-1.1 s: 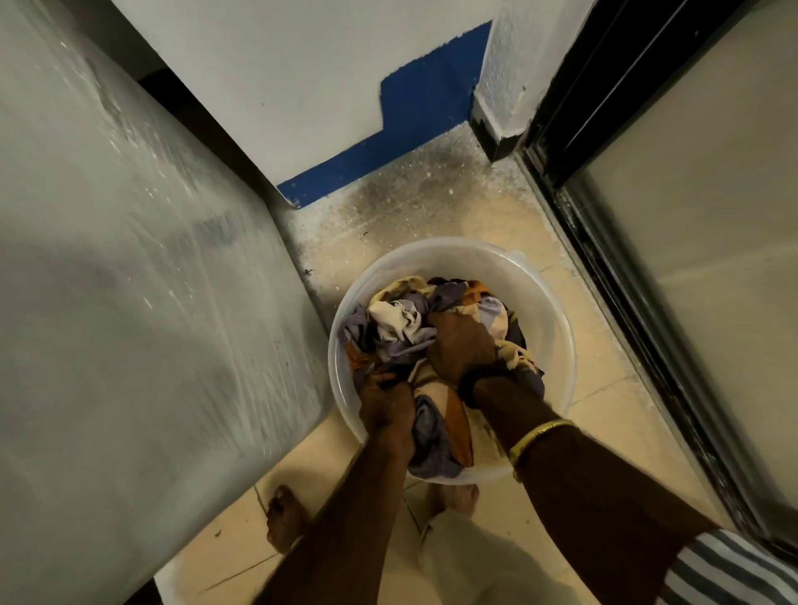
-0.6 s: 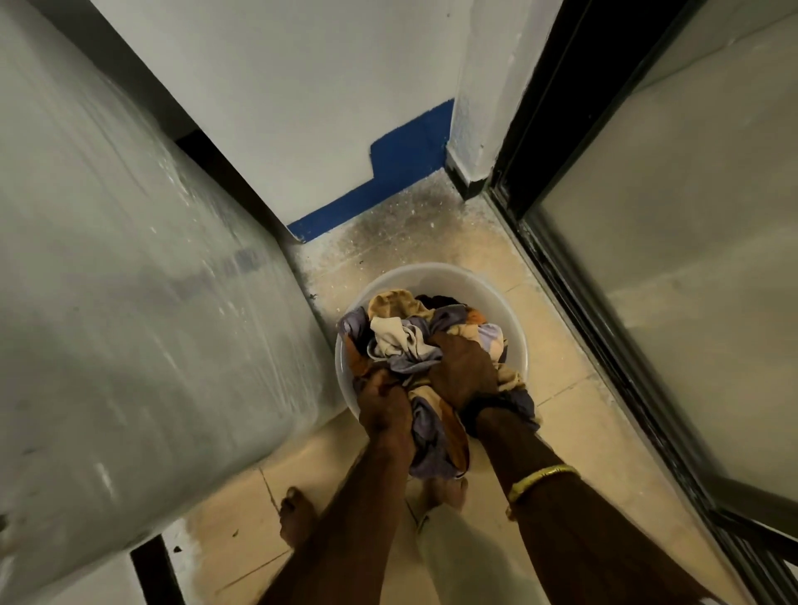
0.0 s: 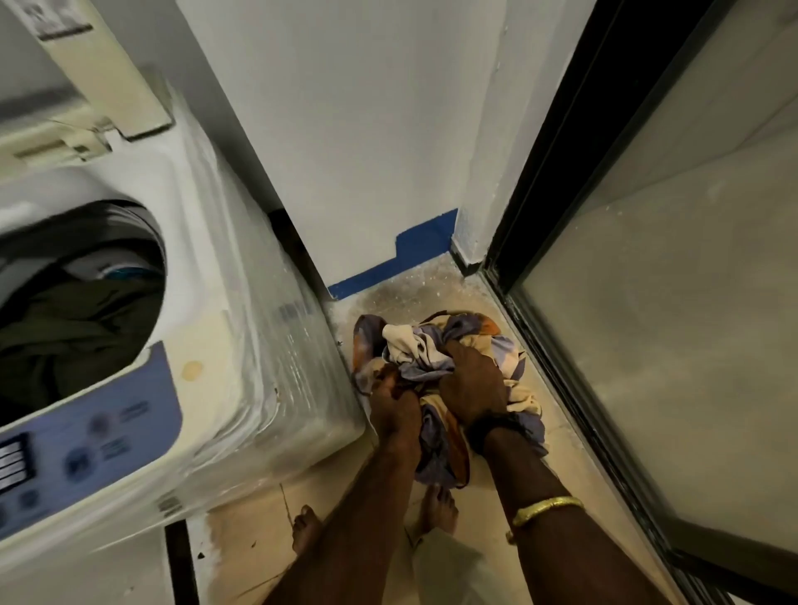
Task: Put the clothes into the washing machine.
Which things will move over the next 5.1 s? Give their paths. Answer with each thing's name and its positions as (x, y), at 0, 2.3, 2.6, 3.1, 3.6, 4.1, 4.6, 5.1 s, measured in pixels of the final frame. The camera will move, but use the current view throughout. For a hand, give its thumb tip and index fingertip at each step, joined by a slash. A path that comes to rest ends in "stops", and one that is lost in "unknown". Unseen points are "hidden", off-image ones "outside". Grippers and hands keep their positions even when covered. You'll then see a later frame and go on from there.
orange and purple patterned sheet: (439, 380) outside outside outside (132, 240) (142, 250) (71, 240) (85, 246)
left hand: (409, 380)/(405, 369) outside outside outside outside outside (16, 184)/outside (43, 214)/(39, 195)
right hand: (439, 365)/(445, 352) outside outside outside outside/(21, 273) (29, 291)/(63, 287) (91, 188)/(122, 121) (150, 209)/(175, 198)

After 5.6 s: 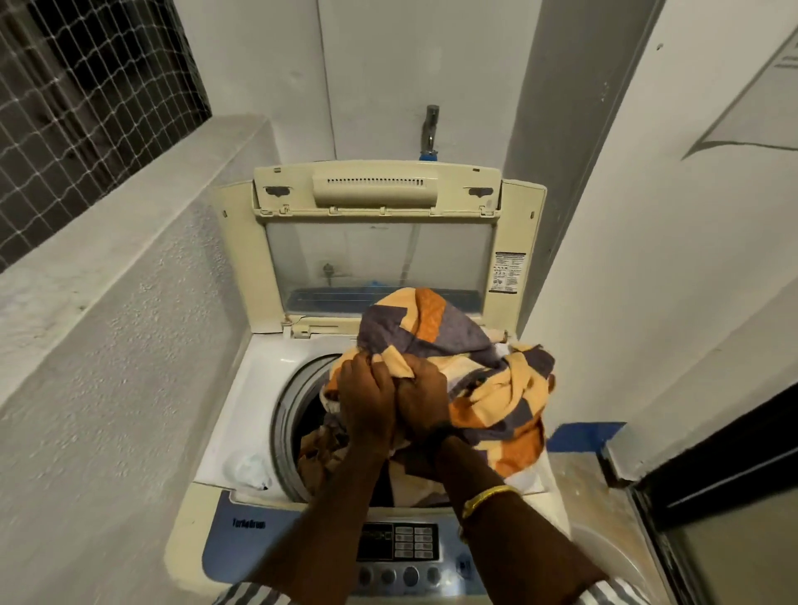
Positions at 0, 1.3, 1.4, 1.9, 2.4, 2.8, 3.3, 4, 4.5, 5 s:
orange and purple patterned sheet: (443, 387) (417, 416) (416, 415) (397, 411) (383, 429) (372, 439) (374, 427) stops
left hand: (373, 354)/(374, 363) (399, 404)/(406, 399) (402, 405)/(409, 400) (391, 388)/(389, 385) (383, 407)/(385, 391) (403, 420)/(390, 401) (404, 392)/(403, 390) (445, 410)/(445, 415) (538, 435)/(534, 448) (663, 503)/(661, 511)
right hand: (386, 360)/(387, 364) (436, 396)/(466, 354) (443, 411)/(470, 374) (404, 393)/(416, 368) (384, 415)/(395, 397) (398, 423)/(417, 402) (421, 397)/(419, 393) (463, 412)/(456, 415) (558, 446)/(550, 465) (681, 509)/(671, 518)

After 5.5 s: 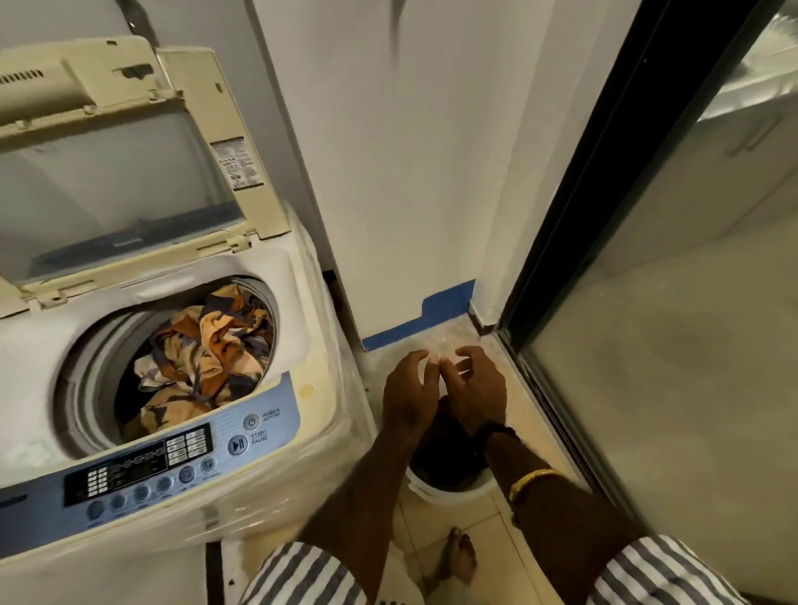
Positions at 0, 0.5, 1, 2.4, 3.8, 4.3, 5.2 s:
dark brown jacket: (446, 455) (446, 455) (446, 455) (445, 455) (454, 432) (458, 416) (453, 354)
left hand: (433, 359)/(425, 350) (445, 389)/(441, 390) (448, 419)/(430, 409) (431, 437)/(417, 431) (423, 413)/(417, 407) (421, 394)/(419, 386) (396, 318)/(393, 311)
right hand: (441, 357)/(455, 351) (451, 390)/(469, 386) (450, 421)/(473, 417) (453, 433)/(483, 431) (472, 413)/(488, 420) (479, 390)/(495, 396) (486, 303)/(506, 300)

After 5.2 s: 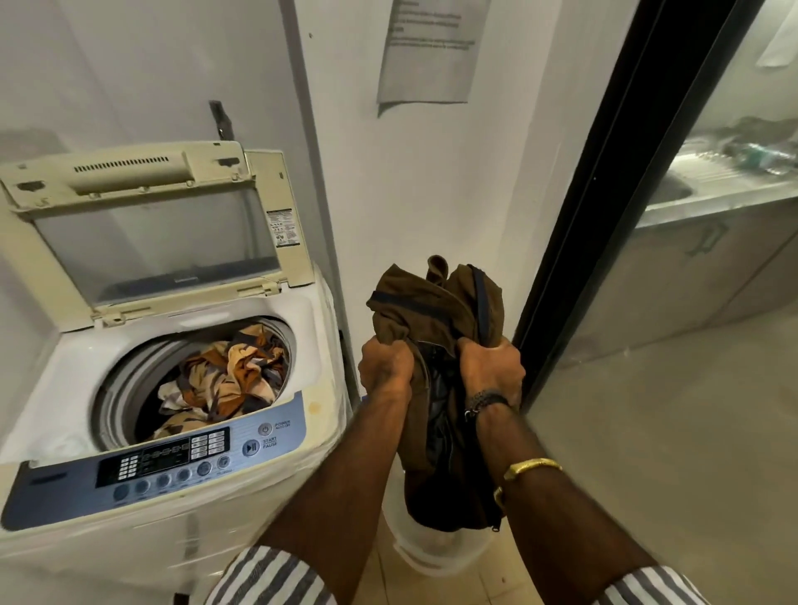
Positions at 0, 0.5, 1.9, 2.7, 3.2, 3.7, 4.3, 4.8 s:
dark brown jacket: (440, 387) (341, 301) (161, 344) (200, 340) (190, 344) (173, 337) (147, 346) (189, 360)
left hand: (394, 346)/(392, 343) (296, 271)/(292, 268) (136, 353)/(142, 356) (188, 338)/(181, 331) (188, 340)/(183, 333) (180, 343)/(181, 342) (136, 328)/(145, 312) (195, 383)/(201, 351)
right hand: (465, 337)/(482, 339) (374, 239)/(398, 239) (143, 363)/(168, 358) (273, 316)/(289, 326) (291, 322)/(307, 338) (218, 305)/(220, 315) (170, 338)/(192, 341) (193, 381)/(214, 346)

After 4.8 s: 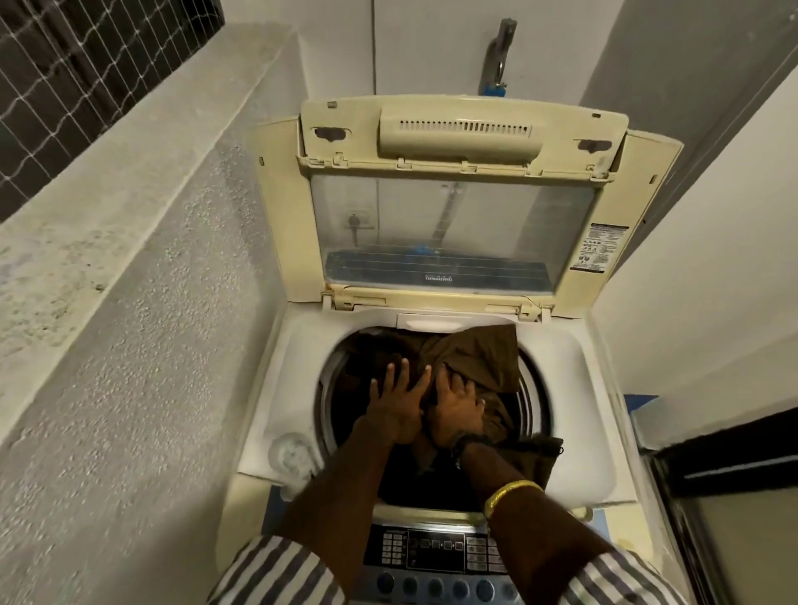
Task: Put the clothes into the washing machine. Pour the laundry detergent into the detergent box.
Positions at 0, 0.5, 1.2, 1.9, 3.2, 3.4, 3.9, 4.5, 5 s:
dark brown jacket: (443, 399) (435, 404) (432, 409) (439, 419) stops
left hand: (420, 408)/(427, 366) (421, 416)/(419, 374) (427, 420)/(420, 399) (435, 367)/(430, 359) (417, 336)/(419, 329) (419, 335)/(419, 330) (420, 330)/(422, 329) (417, 340)/(419, 338) (418, 357)/(419, 356)
right hand: (420, 407)/(442, 364) (414, 412)/(432, 372) (426, 413)/(432, 403) (441, 364)/(437, 360) (443, 335)/(443, 330) (444, 334)/(439, 331) (444, 334)/(439, 333) (444, 342)/(443, 338) (443, 361)/(443, 355)

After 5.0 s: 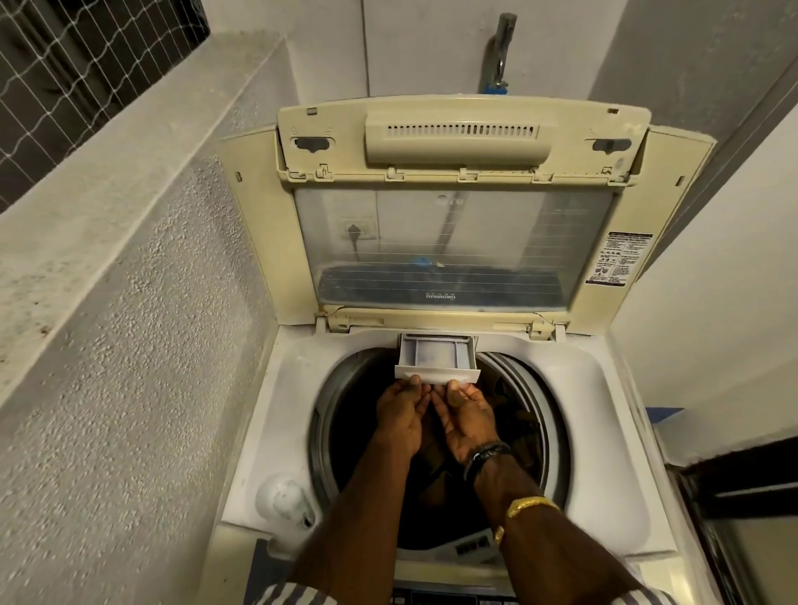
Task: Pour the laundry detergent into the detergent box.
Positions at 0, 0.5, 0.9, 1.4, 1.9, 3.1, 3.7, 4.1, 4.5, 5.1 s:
clear plastic detergent container: hidden hidden hidden outside outside outside outside outside (105, 402) (328, 364)
green plastic scoop: hidden hidden hidden outside outside outside outside outside (68, 489) (348, 404)
left hand: (420, 381)/(422, 379) (419, 384)/(420, 388) (420, 390)/(416, 394) (387, 430)/(350, 399) (258, 546)/(218, 477) unknown
right hand: (448, 384)/(448, 378) (441, 393)/(442, 390) (431, 395)/(429, 388) (402, 424)/(405, 386) (280, 493)/(283, 450) unknown

